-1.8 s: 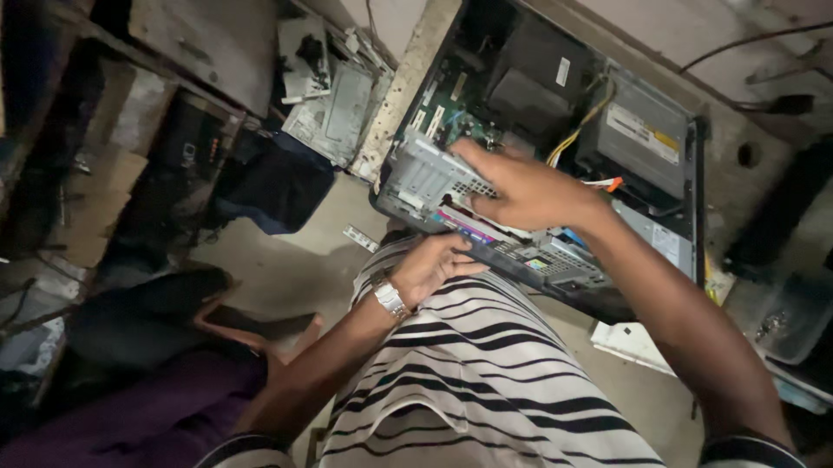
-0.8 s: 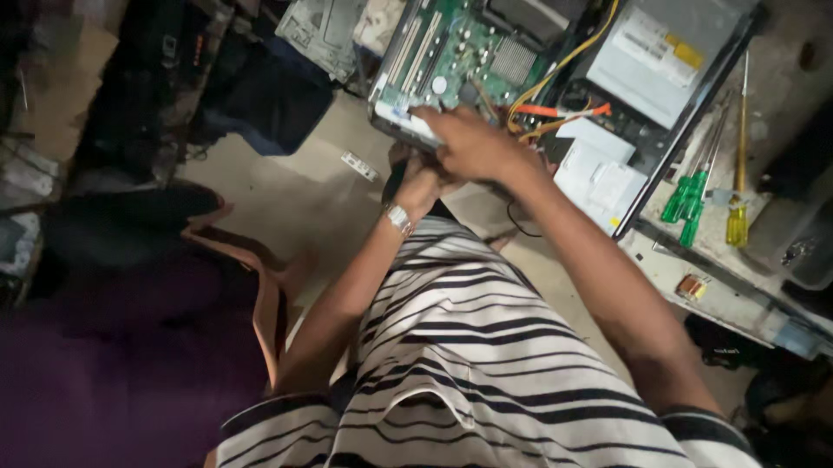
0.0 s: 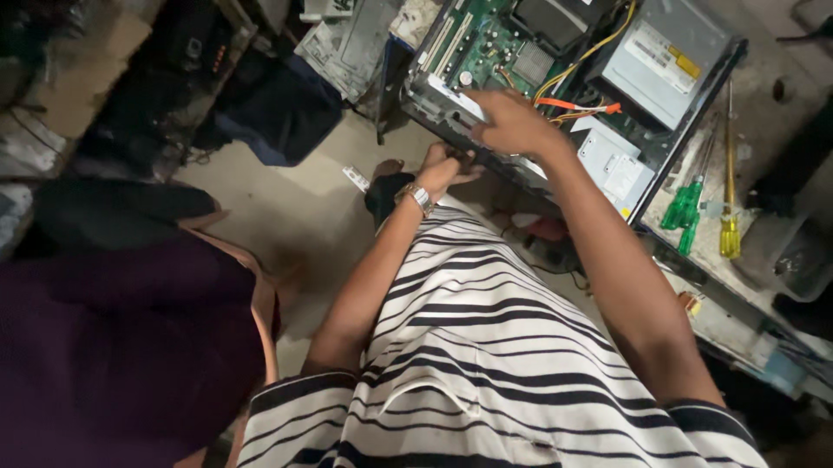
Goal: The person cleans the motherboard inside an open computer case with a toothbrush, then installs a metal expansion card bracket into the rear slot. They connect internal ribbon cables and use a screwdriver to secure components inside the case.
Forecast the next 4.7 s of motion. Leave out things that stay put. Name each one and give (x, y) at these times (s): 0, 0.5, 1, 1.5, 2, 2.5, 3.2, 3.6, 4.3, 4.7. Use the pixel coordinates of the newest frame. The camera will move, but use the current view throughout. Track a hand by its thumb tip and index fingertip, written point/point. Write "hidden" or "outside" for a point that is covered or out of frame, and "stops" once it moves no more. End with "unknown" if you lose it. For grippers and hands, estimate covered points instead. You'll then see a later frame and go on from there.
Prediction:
perforated metal expansion card bracket: (476, 113) (474, 113) (482, 146) (455, 202) (460, 203) (445, 212) (441, 208) (436, 204) (436, 213) (440, 211)
open desktop computer case: (573, 72) (575, 81) (576, 101) (567, 152) (571, 176) (564, 182) (563, 183) (562, 190) (562, 175) (563, 155)
left hand: (473, 156)/(485, 138) (482, 154)/(483, 154) (442, 155)/(444, 159) (418, 215)/(422, 209) (420, 237)/(416, 223) (413, 222)/(419, 219) (396, 212)/(413, 212) (386, 211)/(416, 216) (358, 229)/(362, 201) (382, 231)/(370, 182)
right hand: (467, 130)/(452, 86) (475, 131)/(463, 87) (485, 166)/(469, 125) (483, 228)/(445, 178) (494, 242)/(456, 186) (476, 245)/(441, 189) (468, 241)/(437, 186) (463, 229)/(430, 183) (465, 241)/(430, 201) (464, 240)/(433, 189)

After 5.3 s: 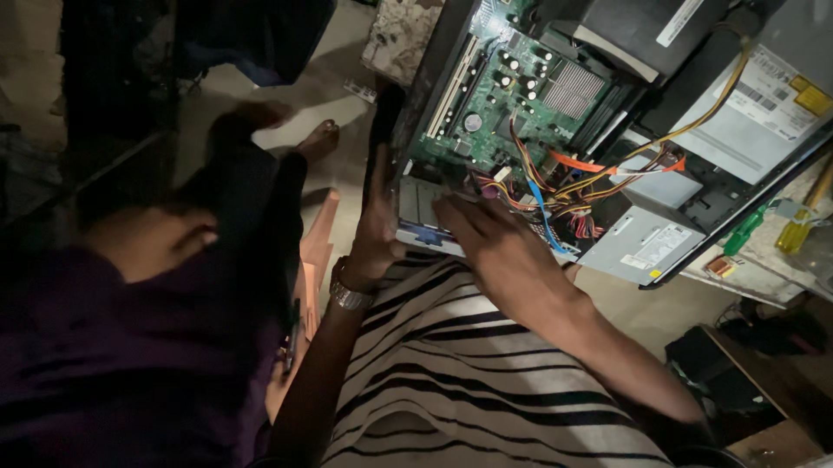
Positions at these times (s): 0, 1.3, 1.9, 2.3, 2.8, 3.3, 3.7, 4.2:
perforated metal expansion card bracket: (454, 224) (455, 181) (464, 104) (471, 92) (478, 79) (480, 79) (473, 94) (495, 118)
open desktop computer case: (614, 122) (611, 100) (628, 47) (637, 32) (646, 7) (648, 9) (632, 16) (642, 35)
left hand: (403, 254)/(380, 142) (417, 174)/(379, 119) (427, 90)/(406, 46) (438, 68)/(414, 25) (428, 50)/outside (427, 45)/outside (409, 57)/(374, 10) (438, 85)/(393, 29)
right hand: (474, 251)/(443, 204) (449, 193)/(447, 159) (449, 132)/(453, 103) (451, 113)/(463, 77) (486, 106)/(482, 69) (504, 109)/(480, 69) (490, 135)/(489, 98) (522, 154)/(517, 107)

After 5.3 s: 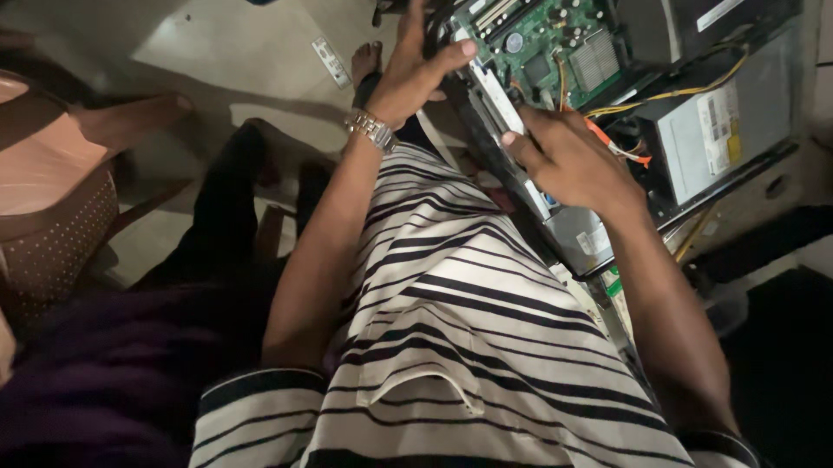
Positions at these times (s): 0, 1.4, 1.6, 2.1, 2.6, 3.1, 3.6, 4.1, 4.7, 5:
perforated metal expansion card bracket: (497, 104) (552, 90) (556, 89) (560, 86) (540, 148) (615, 49) (627, 58) (616, 50) (597, 51) (586, 50)
open desktop computer case: (625, 91) (659, 73) (664, 73) (677, 67) (682, 66) (660, 70) (665, 67) (667, 61) (661, 60) (651, 67)
left hand: (467, 53)/outside (522, 108)/(515, 84) (524, 103)/(515, 79) (529, 106)/(522, 91) (533, 106)/(527, 92) (513, 106)/(511, 88) (520, 104)/(519, 86) (524, 103)/(520, 84) (528, 98)/(523, 79) (495, 80)/(475, 53)
right hand: (507, 136)/(520, 135) (570, 155)/(570, 127) (573, 154)/(583, 133) (576, 157)/(583, 133) (586, 179)/(571, 139) (608, 133)/(615, 105) (596, 131)/(614, 109) (597, 125)/(606, 108) (596, 114)/(597, 98) (587, 114)/(588, 106)

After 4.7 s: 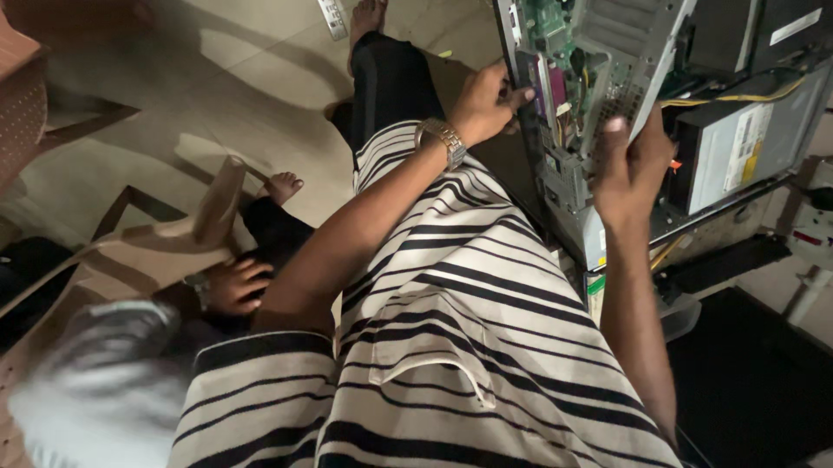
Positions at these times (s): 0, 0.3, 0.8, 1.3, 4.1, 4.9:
perforated metal expansion card bracket: (627, 52) (620, 49) (565, 79) (546, 78) (582, 75) (587, 73)
open desktop computer case: (670, 75) (666, 80) (659, 82) (650, 85) (669, 85) (672, 84)
left hand: (536, 88)/(534, 67) (512, 62)/(496, 29) (494, 3)/outside (478, 5)/outside (526, 6)/(509, 14) (531, 2)/(512, 15)
right hand: (614, 116)/(613, 100) (609, 114)/(605, 107) (562, 125)/(569, 118) (549, 124)/(560, 113) (590, 114)/(594, 97) (594, 110)/(593, 101)

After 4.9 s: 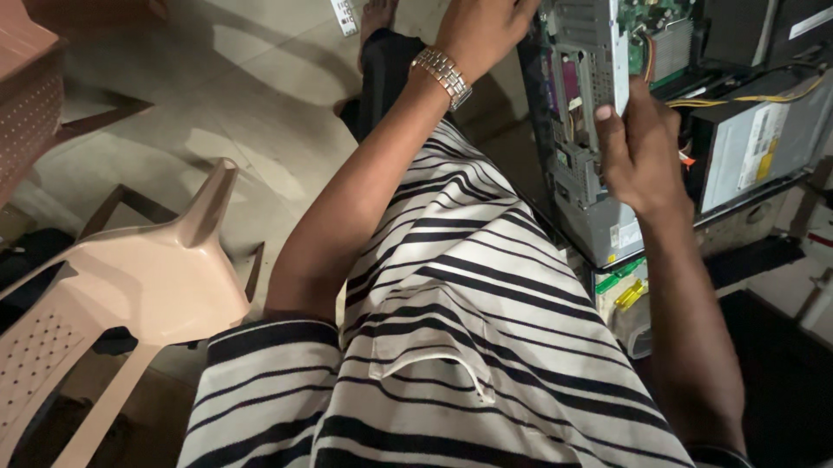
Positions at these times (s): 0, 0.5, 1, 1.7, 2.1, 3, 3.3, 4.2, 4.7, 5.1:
perforated metal expansion card bracket: (599, 65) (579, 50) (569, 60) (545, 54) (524, 50) (518, 45) (510, 55) (408, 151) (393, 163) (386, 168)
open desktop computer case: (690, 75) (680, 64) (684, 58) (657, 67) (648, 65) (641, 74) (630, 77) (568, 152) (557, 166) (553, 166)
left hand: outside/(523, 4) outside outside (552, 22)/outside (535, 13)/outside (530, 2)/outside outside (353, 124)/(362, 45) (335, 149)/(343, 56) (317, 161)/(338, 60)
right hand: (605, 104)/(605, 94) (586, 98)/(588, 87) (568, 90)/(582, 76) (534, 53)/(554, 42) (510, 50)/(536, 34) (550, 30)/outside (510, 78)/(518, 55) (371, 173)/(404, 113) (382, 209)/(395, 152) (387, 218)/(396, 158)

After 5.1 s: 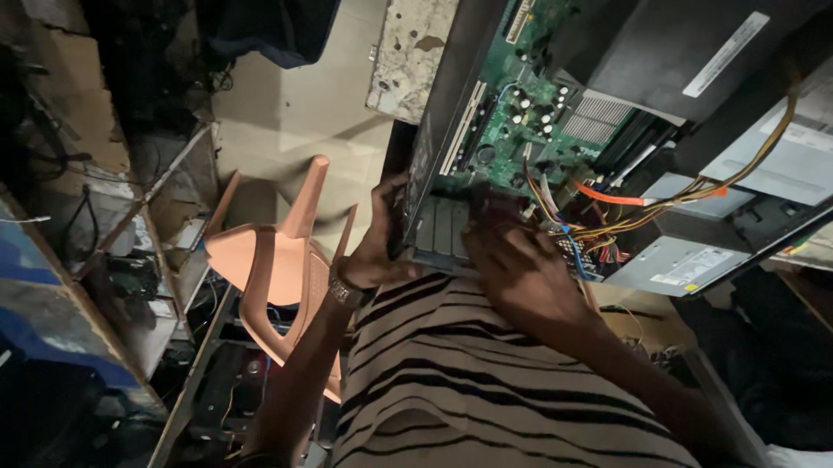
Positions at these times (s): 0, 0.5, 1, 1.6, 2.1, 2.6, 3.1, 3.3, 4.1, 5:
perforated metal expansion card bracket: (469, 244) (460, 238) (457, 237) (451, 233) (444, 249) (438, 235) (463, 202) (459, 166) (479, 104) (509, 81)
open desktop computer case: (631, 149) (619, 150) (614, 151) (608, 142) (591, 155) (583, 141) (600, 107) stops
left hand: (421, 272)/(403, 176) (428, 262)/(397, 183) (438, 261)/(391, 177) (426, 259)/(384, 175) (420, 281)/(383, 184) (390, 241)/(381, 183) (420, 214)/(368, 141) (497, 212)/(511, 172) (530, 129)/(548, 112) (564, 114)/(597, 97)
right hand: (489, 277)/(470, 234) (475, 269)/(464, 230) (472, 261)/(457, 225) (466, 274)/(455, 228) (463, 284)/(448, 246) (450, 254)/(437, 221) (544, 236)/(598, 190) (544, 195)/(601, 144) (565, 140)/(628, 96) (601, 140)/(661, 97)

